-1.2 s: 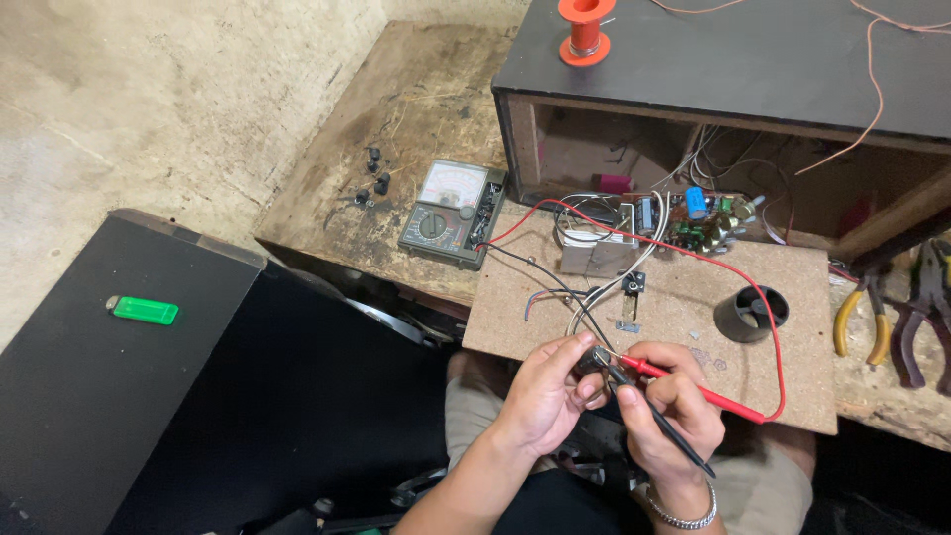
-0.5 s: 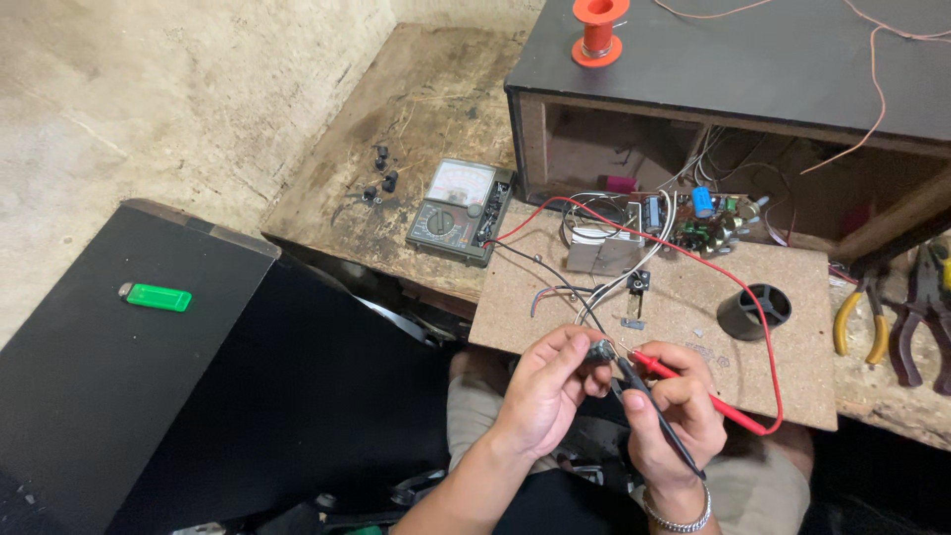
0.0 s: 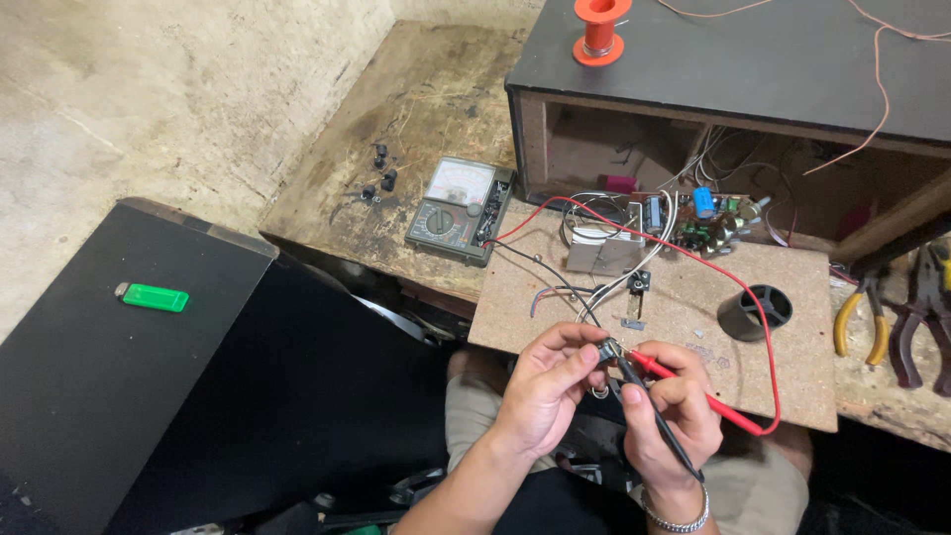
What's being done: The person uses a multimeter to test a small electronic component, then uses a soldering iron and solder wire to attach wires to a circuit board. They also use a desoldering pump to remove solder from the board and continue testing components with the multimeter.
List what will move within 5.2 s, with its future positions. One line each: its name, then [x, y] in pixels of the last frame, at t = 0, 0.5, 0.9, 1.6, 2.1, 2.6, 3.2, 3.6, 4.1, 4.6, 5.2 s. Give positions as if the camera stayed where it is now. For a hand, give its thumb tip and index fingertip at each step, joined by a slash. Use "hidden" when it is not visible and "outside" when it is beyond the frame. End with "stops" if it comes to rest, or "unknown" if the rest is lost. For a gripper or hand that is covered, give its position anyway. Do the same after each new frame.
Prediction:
small round potentiometer: [606, 352] [607, 350] [612, 350] [615, 354] [614, 353] [606, 350] [602, 360] [603, 361] [604, 361] [559, 319] [559, 369]
red multimeter probe: [695, 392] [695, 392] [695, 392] [699, 394] [697, 393] [698, 393] [691, 397] [692, 397] [696, 400] [628, 396] [619, 395]
black multimeter probe: [657, 413] [655, 414] [654, 416] [662, 420] [660, 418] [662, 421] [654, 425] [655, 425] [657, 427] [645, 440] hidden
left hand: [597, 355]/[601, 339] [597, 354]/[600, 338] [602, 357]/[602, 337] [608, 357]/[610, 341] [605, 355]/[610, 342] [590, 341]/[605, 340] [585, 338]/[610, 352] [587, 339]/[611, 355] [588, 338]/[612, 354] [555, 333]/[557, 301] [559, 383]/[560, 355]
right hand: [633, 386]/[648, 411] [630, 382]/[651, 411] [621, 384]/[647, 410] [636, 383]/[656, 417] [635, 379]/[656, 417] [634, 388]/[657, 416] [621, 395]/[647, 421] [624, 393]/[648, 420] [622, 392]/[653, 423] [604, 438]/[620, 438] [693, 460]/[692, 447]

